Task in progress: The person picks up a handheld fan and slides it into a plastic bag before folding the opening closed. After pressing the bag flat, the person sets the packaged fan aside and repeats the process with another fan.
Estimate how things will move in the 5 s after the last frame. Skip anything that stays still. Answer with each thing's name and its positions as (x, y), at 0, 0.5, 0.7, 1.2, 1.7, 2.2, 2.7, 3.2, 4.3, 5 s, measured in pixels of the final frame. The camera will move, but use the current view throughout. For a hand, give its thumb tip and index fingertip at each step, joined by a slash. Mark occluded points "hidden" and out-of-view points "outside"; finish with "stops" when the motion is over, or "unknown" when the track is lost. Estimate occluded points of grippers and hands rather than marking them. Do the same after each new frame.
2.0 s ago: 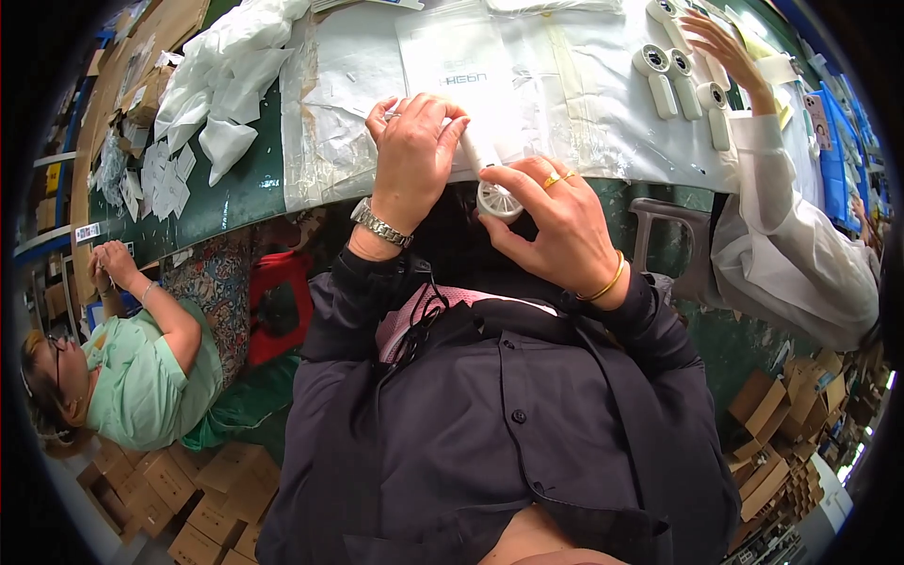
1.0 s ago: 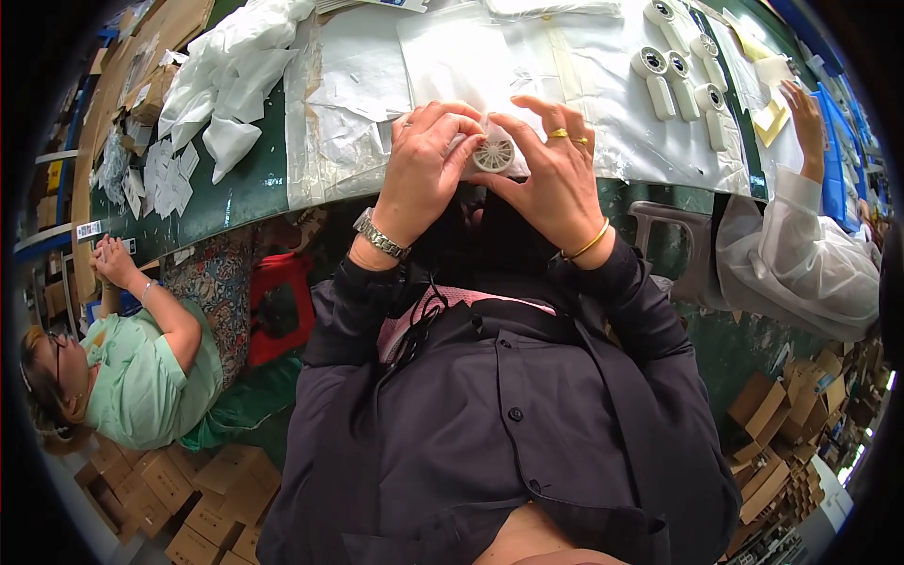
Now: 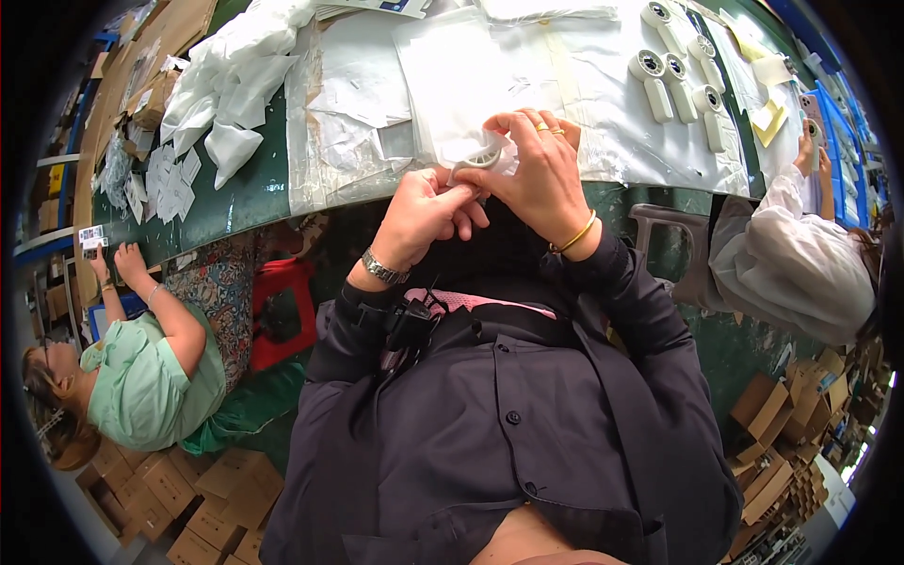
white handheld fan: (475, 141) (459, 121) (452, 102) (446, 98) (443, 98) (463, 110) (457, 110) (454, 102) (457, 88) (455, 98)
translucent white plastic bag: (458, 102) (453, 114) (453, 112) (455, 120) (460, 122) (473, 138) (464, 131) (458, 118) (456, 107) (459, 123)
left hand: (473, 183)/(482, 194) (475, 192)/(482, 204) (482, 193)/(480, 205) (436, 166)/(426, 177) (433, 179)/(442, 191) (446, 199)/(450, 207) (438, 183)/(443, 209) (438, 175)/(449, 205) (454, 172)/(465, 200) (442, 170)/(448, 203)
right hand: (470, 166)/(490, 119) (469, 133)/(475, 99) (482, 118)/(479, 90) (506, 149)/(508, 128) (503, 173)/(507, 154) (528, 189)/(530, 174) (463, 210)/(465, 201) (446, 200)/(453, 189) (464, 198)/(470, 187) (478, 188)/(485, 176)

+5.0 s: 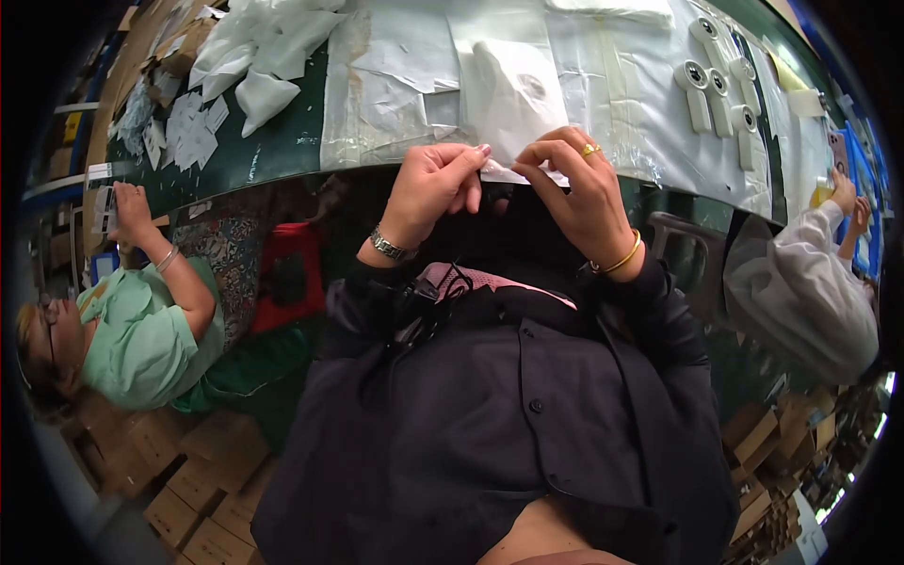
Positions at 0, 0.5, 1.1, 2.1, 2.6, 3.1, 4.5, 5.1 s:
white handheld fan: (514, 79) (513, 87) (513, 91) (510, 105) (527, 102) (520, 103) (512, 101) (528, 96)
translucent white plastic bag: (514, 105) (513, 104) (515, 109) (513, 136) (528, 130) (523, 103) (520, 111) (532, 103)
left hand: (489, 148)/(489, 181) (492, 154)/(499, 183) (492, 154)/(498, 180) (471, 170)/(495, 127) (491, 157)/(504, 156) (501, 139)/(496, 133) (491, 111)/(472, 129) (538, 130)/(485, 100)
right hand: (523, 171)/(532, 160) (500, 181)/(507, 163) (511, 191)/(519, 183) (582, 184)/(571, 150) (567, 176)/(549, 155) (548, 152)/(550, 142) (542, 116)/(560, 128) (556, 109)/(566, 109)

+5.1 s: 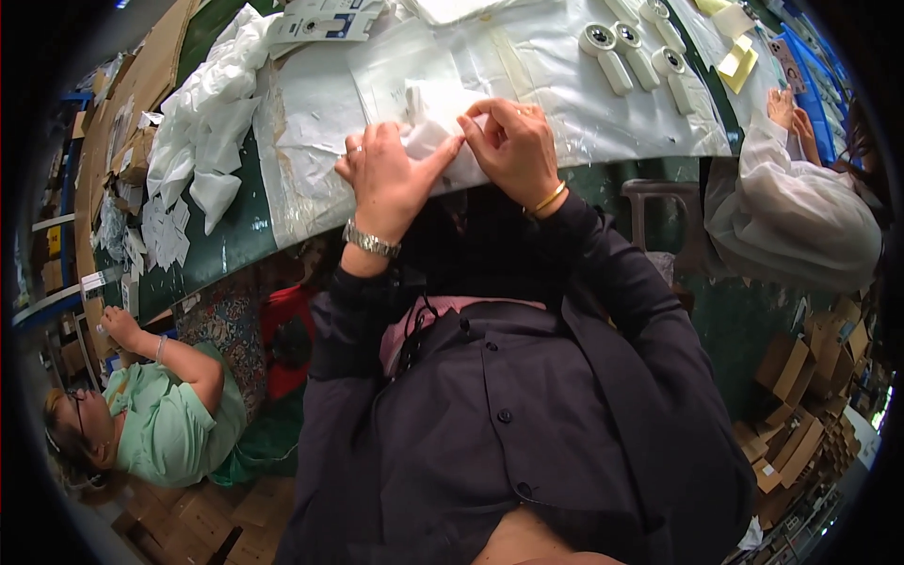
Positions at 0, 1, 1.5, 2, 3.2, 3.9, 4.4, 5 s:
white handheld fan: (432, 119) (428, 135) (423, 144) (419, 143) (234, 125) (209, 147) hidden hidden
translucent white plastic bag: (438, 124) (435, 138) (429, 146) (426, 145) (236, 124) (209, 147) hidden hidden
left hand: (455, 147)/(400, 134) (463, 143)/(412, 134) (457, 148)/(405, 134) (454, 145)/(404, 133) (255, 124)/(229, 140) (231, 185)/(204, 196) (263, 215)/(260, 212) (428, 169)/(425, 141)
right hand: (463, 121)/(473, 117) (469, 94)/(481, 103) (469, 107)/(482, 116) (464, 112)/(483, 125) (484, 128)/(489, 140) (476, 118)/(479, 124) (583, 145)/(575, 156) (604, 65)/(614, 48)

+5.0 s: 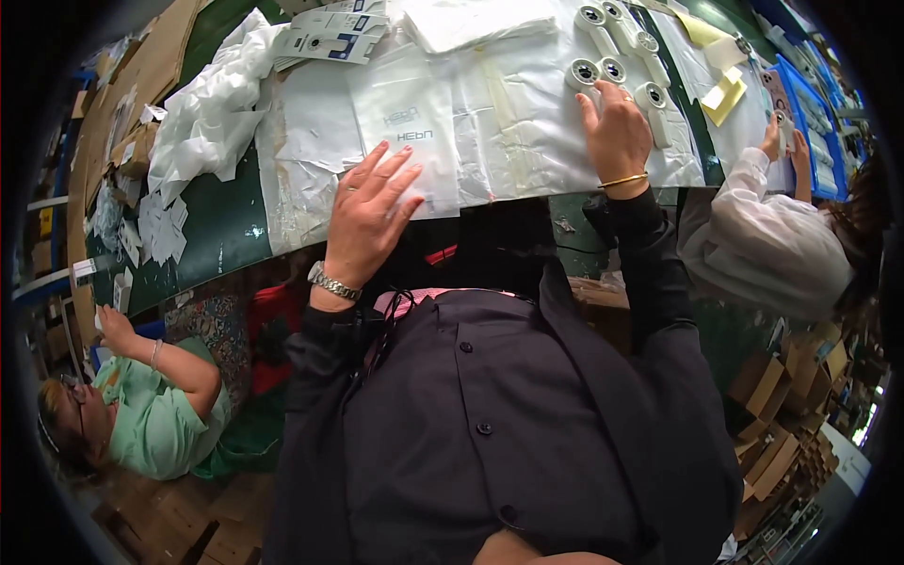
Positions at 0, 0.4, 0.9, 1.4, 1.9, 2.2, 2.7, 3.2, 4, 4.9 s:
white handheld fan with dark hub: (586, 81) (541, 98) (518, 148) (477, 155) (453, 189) (449, 204) (438, 200) (427, 188) (417, 169) (402, 132)
translucent white plastic bag: (414, 148) (411, 109) (411, 135) (417, 130) (412, 126) (410, 125) (402, 130) (403, 143) (400, 141) (408, 156)
left hand: (414, 193)/(412, 167) (428, 158)/(424, 126) (423, 180)/(416, 154) (432, 179)/(424, 173) (418, 160)/(412, 158) (418, 158)/(412, 155) (425, 183)/(425, 171) (416, 199)/(410, 191) (414, 211)/(430, 227) (398, 205)/(403, 217)
right hand: (586, 98)/(598, 82) (560, 110)/(556, 81) (509, 166)/(520, 133) (479, 181)/(494, 147) (468, 213)/(485, 177) (461, 229)/(478, 188) (436, 224)/(444, 159) (427, 213)/(439, 169) (426, 185)/(433, 147) (454, 195)/(459, 171)

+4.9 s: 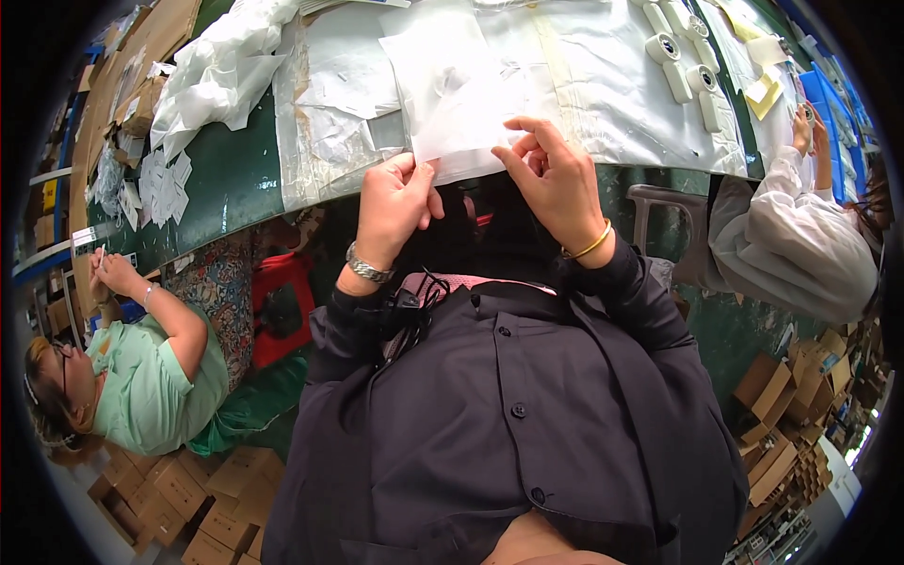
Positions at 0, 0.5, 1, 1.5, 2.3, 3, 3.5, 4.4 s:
right hand: (502, 153)/(510, 128) (470, 166)/(470, 158) (435, 182)/(441, 172) (437, 181)/(446, 171) (443, 179)/(452, 168) (452, 198)/(462, 185) (446, 184)/(456, 169) (447, 181)/(456, 170)

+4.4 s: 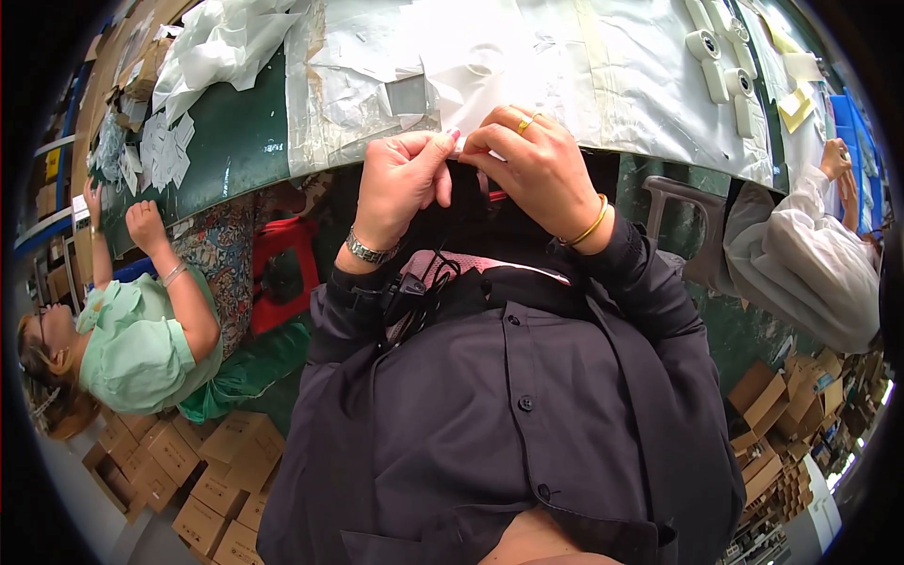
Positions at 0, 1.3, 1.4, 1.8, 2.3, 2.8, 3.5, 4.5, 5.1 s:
white handheld fan with dark hub: (480, 55) (477, 57) (476, 57) (476, 60) (469, 68) (469, 68) (469, 67) (464, 82) (461, 72)
translucent white plastic bag: (476, 78) (471, 74) (471, 74) (474, 86) (461, 107) (461, 107) (463, 79) (465, 85) (465, 77)
left hand: (452, 130)/(463, 159) (442, 125)/(450, 159) (443, 124)/(450, 159) (432, 122)/(433, 156) (383, 148)/(387, 151) (412, 151)/(438, 116) (437, 103)/(427, 106) (438, 80)/(416, 96) (501, 88)/(425, 50)
right hand: (467, 155)/(478, 144) (452, 155)/(459, 141) (452, 154)/(459, 141) (484, 168)/(493, 162) (676, 145)/(681, 131) (541, 157)/(527, 124) (497, 97)/(507, 98) (510, 73)/(519, 84) (558, 81)/(557, 62)

